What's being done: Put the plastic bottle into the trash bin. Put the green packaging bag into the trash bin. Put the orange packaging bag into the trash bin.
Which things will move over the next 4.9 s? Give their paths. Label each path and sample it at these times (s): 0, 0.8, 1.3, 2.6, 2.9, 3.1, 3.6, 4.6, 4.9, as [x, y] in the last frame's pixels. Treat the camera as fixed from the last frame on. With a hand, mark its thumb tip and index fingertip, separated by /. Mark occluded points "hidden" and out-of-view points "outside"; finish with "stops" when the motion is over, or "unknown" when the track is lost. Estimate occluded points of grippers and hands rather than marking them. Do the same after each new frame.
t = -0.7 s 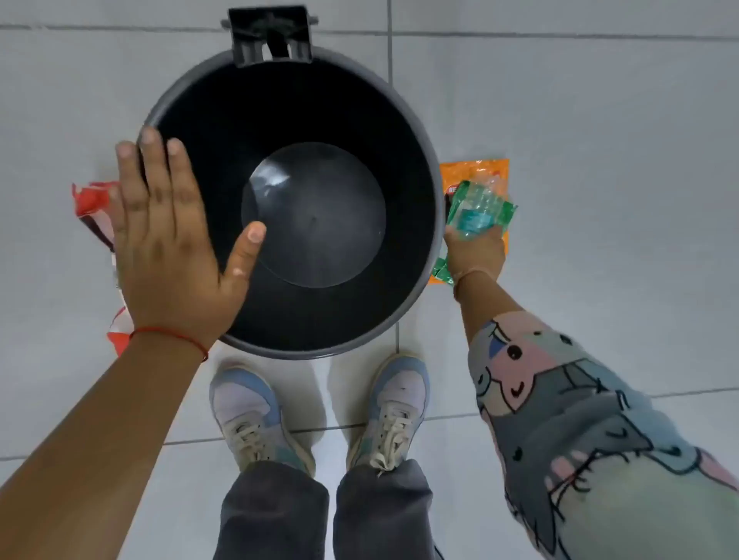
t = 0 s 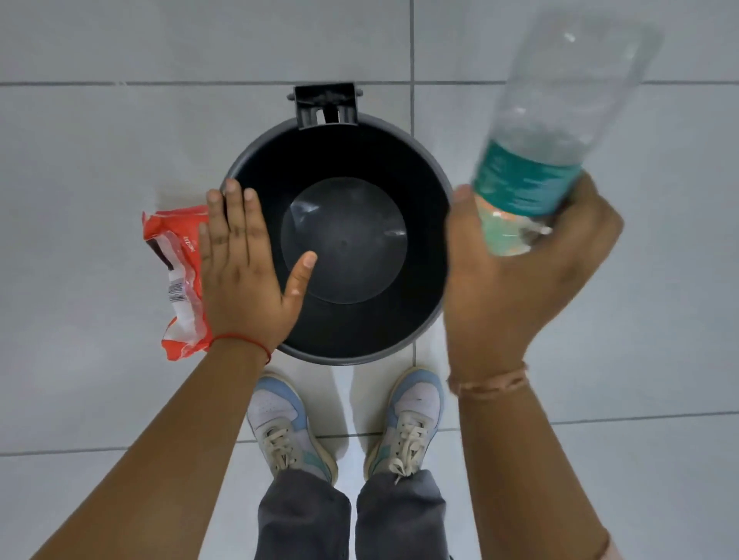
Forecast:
clear plastic bottle with teal label: [540, 150] [340, 265] [340, 265] [340, 265] [340, 265] [340, 265] [340, 265] hidden hidden
green packaging bag: [499, 243] [499, 243] [489, 247] [358, 241] [358, 241] [358, 241] [358, 241] hidden hidden
orange snack bag: [485, 223] [485, 223] [485, 223] [485, 223] [485, 223] [492, 235] [503, 253] [352, 243] [352, 243]
left hand: [307, 242]/[242, 187] [313, 246]/[251, 187] [320, 242]/[253, 183] [333, 239]/[265, 184] [338, 242]/[263, 183] [339, 244]/[262, 184] [336, 243]/[266, 187] [303, 234]/[261, 186] [315, 237]/[263, 187]
right hand: [464, 187]/[544, 172] [550, 181]/[574, 181] [456, 277]/[467, 270] [478, 191]/[472, 158] unknown

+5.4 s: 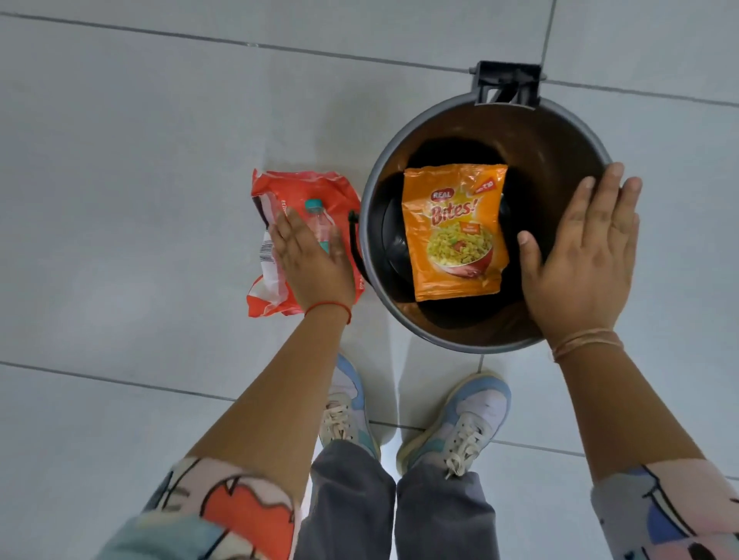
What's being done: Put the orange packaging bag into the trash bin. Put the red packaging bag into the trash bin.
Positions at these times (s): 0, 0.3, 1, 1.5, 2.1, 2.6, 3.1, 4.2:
small clear plastic bottle with teal label: [320, 231] [319, 236] [455, 212] [442, 225] [442, 225] [442, 225] hidden hidden
red Coca-Cola packaging bag: [303, 240] [303, 240] [303, 240] [303, 240] [303, 240] [292, 237] [397, 201] [467, 223]
left hand: [331, 221]/[286, 204] [338, 252]/[318, 218] [462, 252]/[468, 195] [409, 201]/[349, 154] [290, 275]/[238, 270] [270, 285]/[262, 284] [346, 280]/[289, 194] [484, 241]/[452, 177]
right hand: [532, 223]/[600, 177] [534, 223]/[601, 175] [555, 228]/[594, 181] [556, 228]/[594, 180] [552, 220]/[598, 176] [554, 221]/[598, 178] [574, 224]/[603, 178] [556, 224]/[590, 181]

